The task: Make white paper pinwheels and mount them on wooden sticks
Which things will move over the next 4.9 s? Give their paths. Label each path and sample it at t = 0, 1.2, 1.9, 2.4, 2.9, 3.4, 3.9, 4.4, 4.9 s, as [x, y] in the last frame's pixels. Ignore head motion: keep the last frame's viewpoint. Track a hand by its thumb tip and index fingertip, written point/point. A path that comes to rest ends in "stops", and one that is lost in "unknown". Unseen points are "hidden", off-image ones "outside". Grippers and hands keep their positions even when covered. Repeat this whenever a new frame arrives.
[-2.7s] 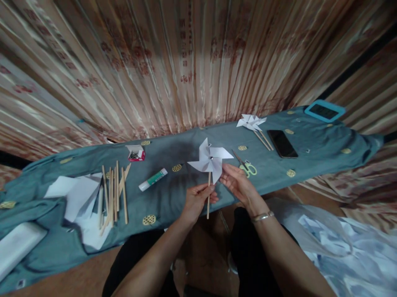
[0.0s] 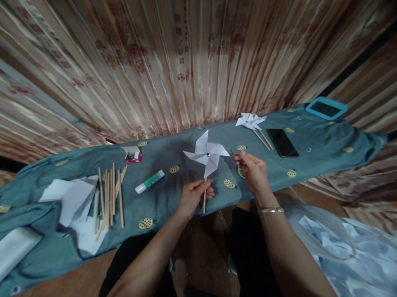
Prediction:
white paper pinwheel on wooden stick: [207, 158] [209, 150] [223, 159] [217, 155] [214, 153] [214, 153] [220, 156] [222, 158] [219, 156]
right hand: [240, 152]/[236, 158] [230, 161]/[226, 164] [238, 152]/[239, 154] [232, 156]/[233, 158] [223, 163]/[224, 165] [214, 168]/[215, 172] [247, 149]/[244, 151] [238, 154]/[237, 155] [232, 157]/[231, 158]

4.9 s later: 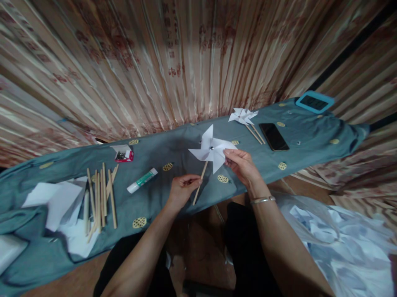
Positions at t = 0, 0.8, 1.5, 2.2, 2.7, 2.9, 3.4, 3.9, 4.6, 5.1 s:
white paper pinwheel on wooden stick: [211, 152] [208, 150] [208, 150] [213, 154] [209, 151] [207, 149] [204, 149] [213, 153] [217, 158] [216, 156]
right hand: [224, 153]/[223, 154] [214, 157]/[213, 156] [207, 161]/[207, 165] [233, 143]/[231, 145] [228, 147]/[229, 148] [226, 149]/[227, 150] [219, 152]/[221, 154] [242, 139]/[221, 142] [236, 141]/[224, 139] [236, 141]/[227, 140]

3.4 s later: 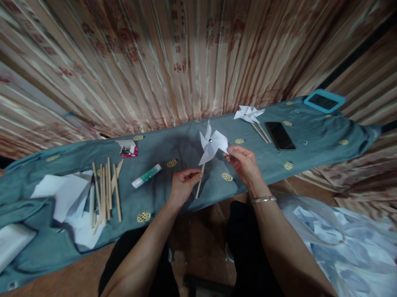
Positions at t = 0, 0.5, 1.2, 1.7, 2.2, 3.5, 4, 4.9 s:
white paper pinwheel on wooden stick: [210, 145] [219, 150] [223, 155] [222, 153] [229, 161] [232, 167] [226, 160] [215, 148]
left hand: [203, 175]/[202, 172] [209, 181]/[208, 178] [212, 183]/[211, 182] [211, 183]/[209, 181] [210, 187]/[210, 187] [210, 189]/[210, 190] [207, 185]/[208, 185] [203, 178]/[203, 176]
right hand: [226, 149]/[227, 151] [250, 136]/[228, 139] [244, 138]/[230, 136] [243, 138]/[233, 137] [239, 142]/[240, 140] [238, 148]/[241, 145] [239, 147]/[242, 145] [230, 150]/[233, 151]

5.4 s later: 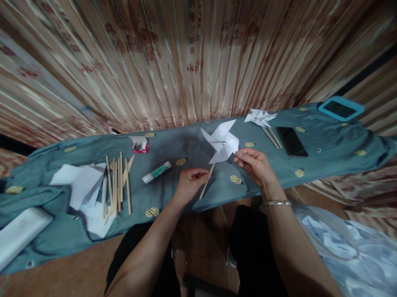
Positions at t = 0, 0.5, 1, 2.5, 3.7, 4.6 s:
white paper pinwheel on wooden stick: [222, 146] [220, 144] [220, 145] [213, 141] [210, 141] [255, 118]
left hand: [212, 176]/[210, 175] [210, 175]/[209, 174] [209, 175]/[209, 173] [206, 172]/[207, 170] [208, 174]/[207, 171] [203, 183]/[206, 184]
right hand: [235, 153]/[236, 156] [230, 154]/[230, 157] [238, 151]/[238, 153] [207, 158]/[209, 164] [204, 166]/[207, 172] [255, 132]/[261, 129]

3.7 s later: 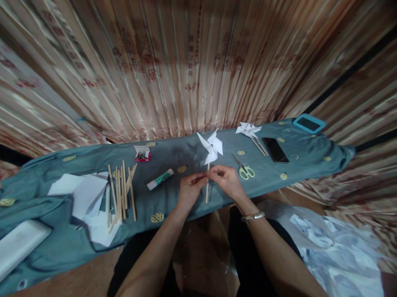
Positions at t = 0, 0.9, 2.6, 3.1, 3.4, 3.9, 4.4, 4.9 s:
white paper pinwheel on wooden stick: [211, 149] [245, 130] stops
square white paper sheet: [87, 193] [87, 193] [87, 193] [87, 193] [87, 197] [170, 151] [201, 186] [204, 188]
left hand: [211, 178]/[209, 176] [206, 187]/[209, 187] [210, 197]/[210, 199] [204, 197]/[206, 194] [194, 184]/[204, 190] [203, 197]/[206, 198] [194, 197]/[193, 179] [199, 202]/[203, 199]
right hand: [207, 171]/[209, 177] [246, 142]/[251, 140] unknown

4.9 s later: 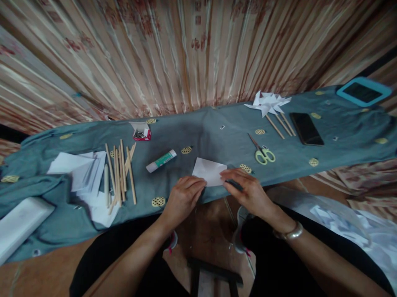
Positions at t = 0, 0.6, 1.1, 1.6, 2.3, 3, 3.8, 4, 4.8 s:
square white paper sheet: [209, 172] [204, 173] [200, 170] [200, 170] [202, 170] [205, 171] [203, 173] [204, 174] [214, 175]
left hand: [203, 188]/[208, 185] [197, 184]/[198, 170] [204, 194]/[209, 178] [208, 198]/[207, 178] [208, 200]/[205, 177] [202, 200]/[202, 180] [189, 201]/[190, 191] [189, 196]/[190, 186] [208, 181]/[214, 180]
right hand: [224, 184]/[219, 182] [210, 167]/[208, 168] [206, 165]/[203, 166] [206, 163]/[204, 165] [206, 163]/[204, 165] [223, 170]/[223, 157] [223, 172]/[219, 168] [222, 172]/[221, 174] [230, 181]/[219, 184]

